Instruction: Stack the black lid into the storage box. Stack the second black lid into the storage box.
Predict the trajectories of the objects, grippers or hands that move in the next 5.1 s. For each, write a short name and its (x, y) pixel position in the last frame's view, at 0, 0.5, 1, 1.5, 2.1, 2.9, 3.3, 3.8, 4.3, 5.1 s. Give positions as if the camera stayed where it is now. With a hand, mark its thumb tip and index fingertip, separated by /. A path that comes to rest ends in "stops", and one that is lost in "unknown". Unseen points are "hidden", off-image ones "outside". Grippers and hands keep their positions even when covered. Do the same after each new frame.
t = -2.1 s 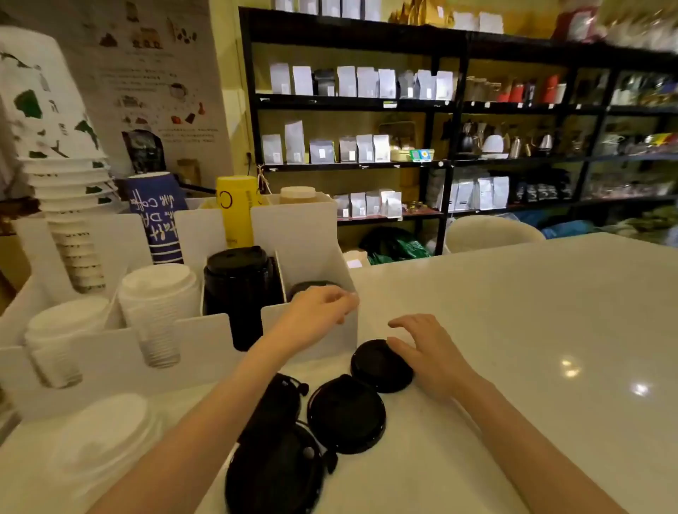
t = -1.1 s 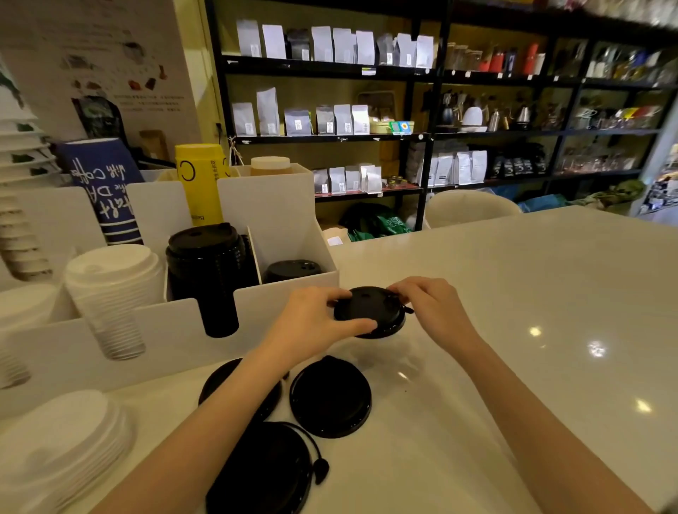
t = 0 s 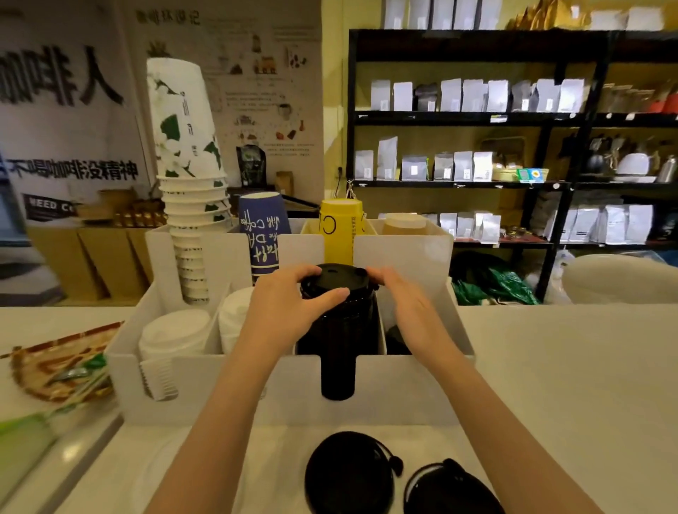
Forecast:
black cup lid: (450, 494) (450, 494) (450, 494) (450, 494) (450, 494) (463, 487) (427, 363) (347, 255) (333, 280) (339, 286)
left hand: (346, 285)/(325, 258) (352, 293)/(327, 266) (352, 297)/(326, 277) (350, 297)/(325, 280) (449, 422)/(427, 351) outside/(460, 448) (431, 413)/(412, 330) (315, 259)/(322, 232) (329, 282)/(324, 258) (343, 298)/(327, 255)
right hand: (384, 266)/(356, 271) (380, 271)/(361, 282) (375, 276)/(355, 270) (390, 323)/(390, 281) (494, 501)/(488, 435) (521, 488)/(487, 482) (501, 370)/(464, 351) (386, 281)/(377, 240) (371, 303)/(363, 270) (370, 314)/(366, 281)

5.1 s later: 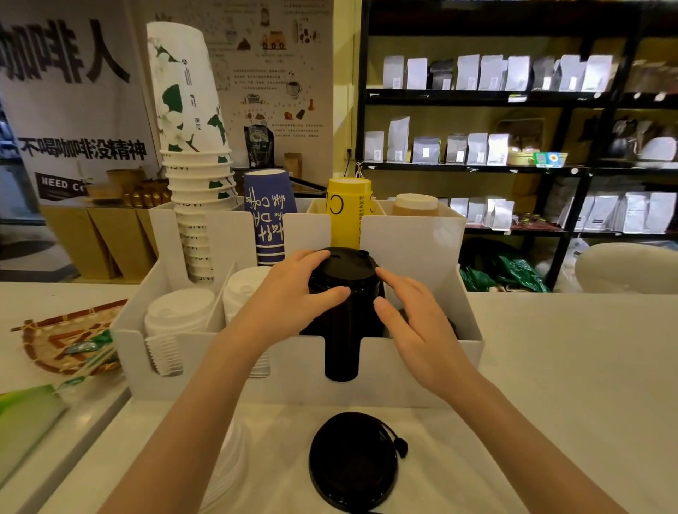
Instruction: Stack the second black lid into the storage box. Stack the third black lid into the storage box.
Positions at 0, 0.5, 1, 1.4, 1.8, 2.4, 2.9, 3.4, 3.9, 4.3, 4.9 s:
black cup lid: (354, 461) (354, 461) (354, 461) (354, 461) (351, 476) (348, 462) (357, 321) (348, 242) (342, 261) stops
left hand: (349, 280)/(334, 235) (355, 288)/(335, 246) (363, 291)/(339, 252) (352, 320)/(345, 277) (346, 426)/(353, 383) (345, 483)/(340, 406) (380, 354)/(339, 290) (353, 257)/(333, 226) (348, 270)/(329, 245) (343, 273)/(327, 243) (348, 280)/(332, 249)
right hand: (376, 296)/(374, 263) (373, 304)/(369, 268) (360, 325)/(372, 270) (397, 411)/(392, 361) (395, 471)/(383, 442) (399, 467)/(378, 443) (420, 309)/(394, 292) (395, 247)/(372, 228) (388, 260)/(368, 251) (388, 264)/(364, 258) (379, 280)/(371, 259)

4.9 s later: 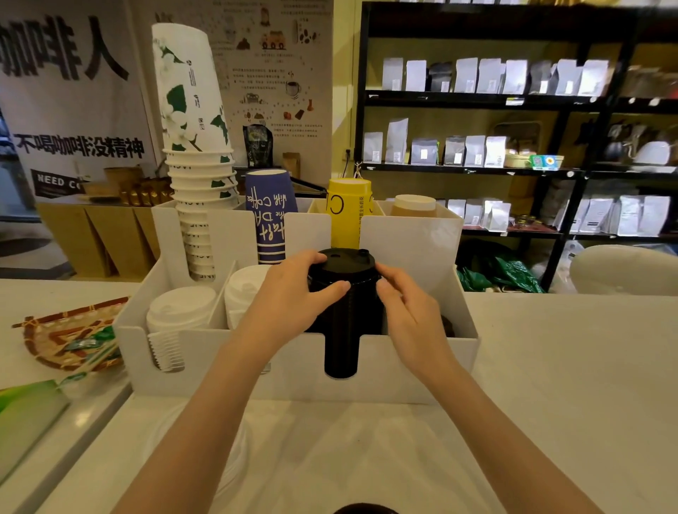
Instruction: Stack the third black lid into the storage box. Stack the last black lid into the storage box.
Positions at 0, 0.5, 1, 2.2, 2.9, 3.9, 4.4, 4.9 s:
black cup lid: (366, 509) (366, 509) (366, 509) (372, 410) (353, 237) (343, 260) stops
left hand: (348, 279)/(333, 248) (363, 298)/(333, 242) (386, 469)/(372, 382) outside/(370, 427) (365, 263)/(339, 218) (346, 277)/(328, 239) (348, 286)/(322, 240) (225, 327)/(237, 304)
right hand: (379, 279)/(370, 258) (387, 363)/(395, 305) outside/(425, 463) (435, 468)/(404, 437) (405, 235)/(382, 216) (375, 263)/(369, 245) (366, 269)/(358, 251) (280, 330)/(280, 290)

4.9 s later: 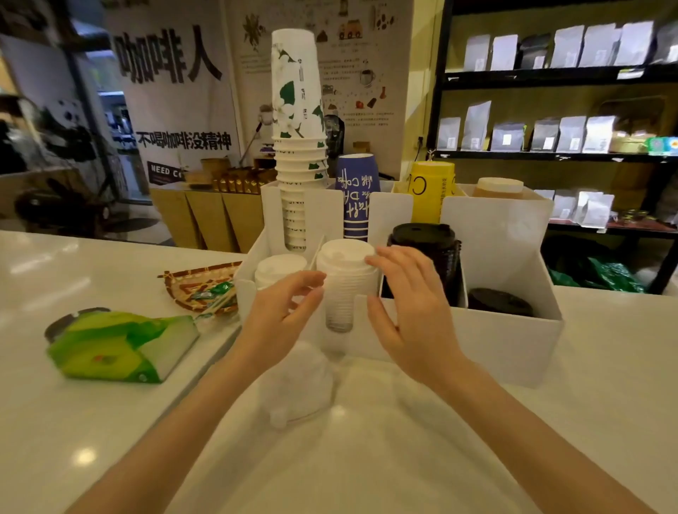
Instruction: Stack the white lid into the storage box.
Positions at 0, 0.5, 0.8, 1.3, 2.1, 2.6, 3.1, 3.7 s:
small stack of white lids: (297, 382) (287, 382) (286, 383) (264, 334) (277, 243) (274, 251) stops
left hand: (323, 284)/(331, 267) (295, 415)/(274, 331) (296, 432)/(276, 338) (268, 381)/(252, 314) (273, 263)/(262, 229) (265, 275)/(259, 241) (267, 278)/(264, 243) (267, 283)/(268, 250)
right hand: (369, 289)/(369, 256) (303, 396)/(307, 335) (298, 400)/(304, 343) (302, 337)/(296, 308) (293, 263)/(293, 229) (288, 264)/(289, 243) (288, 262)/(294, 250) (286, 270)/(295, 252)

